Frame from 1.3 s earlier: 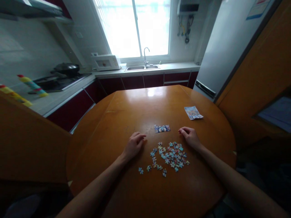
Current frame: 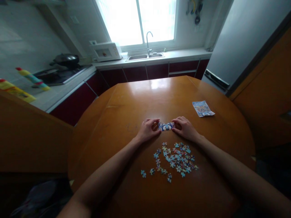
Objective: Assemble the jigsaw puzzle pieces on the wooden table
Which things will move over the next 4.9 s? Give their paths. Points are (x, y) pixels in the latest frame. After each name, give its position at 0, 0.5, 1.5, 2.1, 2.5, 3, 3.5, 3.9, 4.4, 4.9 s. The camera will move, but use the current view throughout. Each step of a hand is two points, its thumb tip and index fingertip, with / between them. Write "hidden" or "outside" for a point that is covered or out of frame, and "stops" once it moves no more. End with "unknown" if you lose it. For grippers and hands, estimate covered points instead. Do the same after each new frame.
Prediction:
left hand: (160, 130)/(159, 121) (159, 132)/(160, 121) (156, 125)/(156, 122) stops
right hand: (173, 128)/(171, 123) (173, 129)/(171, 124) (181, 145)/(177, 145) (193, 137)/(189, 137) (194, 138)/(190, 139) (194, 137)/(191, 139) (197, 137)/(194, 137) stops

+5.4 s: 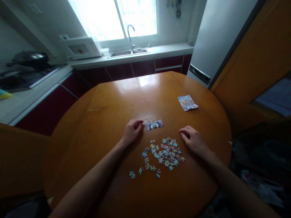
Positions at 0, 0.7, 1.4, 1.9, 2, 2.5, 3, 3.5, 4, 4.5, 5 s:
light blue puzzle piece: (132, 174) (132, 174) (132, 174) (132, 174) (132, 174) (136, 171) (145, 161) stops
blue and dark patterned puzzle piece: (141, 170) (141, 170) (141, 170) (141, 170) (141, 170) (141, 170) (149, 167) stops
left hand: (142, 124)/(143, 123) (142, 125)/(144, 124) (143, 125)/(145, 124) (139, 157)/(141, 151) (131, 165)/(133, 160) (139, 173)/(138, 170) (143, 145)/(144, 149) (138, 141)/(141, 141) stops
right hand: (182, 133)/(179, 134) (183, 141)/(180, 141) (183, 139)/(180, 140) (188, 151)/(184, 150) (188, 155)/(185, 155) (183, 158)/(181, 160) (185, 154)/(181, 154) (186, 150)/(183, 149) (183, 153)/(180, 153) (176, 153)/(175, 154) (177, 147)/(171, 145)

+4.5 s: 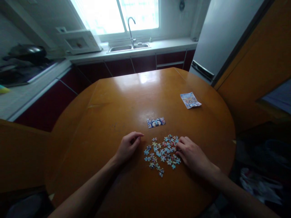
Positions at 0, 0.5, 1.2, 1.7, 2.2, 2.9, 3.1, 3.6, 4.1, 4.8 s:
purple and white puzzle piece: (176, 144) (176, 142) (153, 122) (152, 116) (149, 120) (149, 120) (150, 120) (151, 120) (154, 120) (154, 120)
left hand: (140, 137)/(143, 137) (139, 138)/(143, 137) (154, 126)/(153, 123) (149, 123)/(149, 120) (147, 126)/(151, 123) (146, 125)/(151, 122) (147, 125)/(151, 122) (147, 124)/(151, 120) stops
right hand: (178, 151)/(178, 153) (180, 146)/(174, 143) (154, 122)/(155, 122) (153, 116)/(152, 116) (150, 118)/(149, 119) (151, 119)/(151, 121) (152, 117)/(151, 119) (156, 119)/(152, 121) (159, 114)/(153, 117) (163, 110)/(159, 111)

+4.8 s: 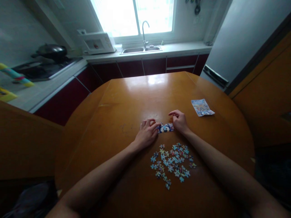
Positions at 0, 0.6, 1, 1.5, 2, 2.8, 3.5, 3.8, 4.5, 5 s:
pastel multicolored puzzle piece: hidden hidden hidden hidden hidden hidden hidden (163, 156) (172, 138) (175, 134)
right hand: (173, 115)/(169, 116) (176, 114)/(172, 113) (175, 125)/(172, 126) (177, 143)/(175, 146) (176, 135)/(174, 136) (186, 156)/(182, 157) (170, 171)/(168, 174) (164, 168)/(165, 170) (172, 139)/(170, 138) (175, 134)/(173, 133)

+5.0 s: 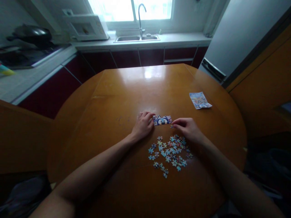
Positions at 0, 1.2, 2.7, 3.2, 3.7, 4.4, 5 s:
right hand: (173, 126)/(171, 126) (182, 123)/(179, 122) (177, 125)/(176, 127) (178, 125)/(176, 127) (177, 125)/(175, 128) (176, 127)/(174, 129) (180, 122)/(177, 122)

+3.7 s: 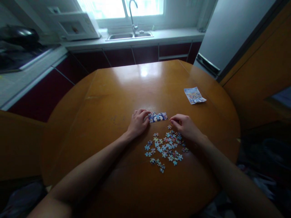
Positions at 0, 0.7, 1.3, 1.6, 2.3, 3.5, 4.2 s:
right hand: (172, 121)/(170, 124) (171, 123)/(169, 125) (174, 118)/(172, 118) (183, 110)/(181, 109) (187, 140)/(186, 142) (187, 140)/(184, 140) (187, 139)/(184, 140)

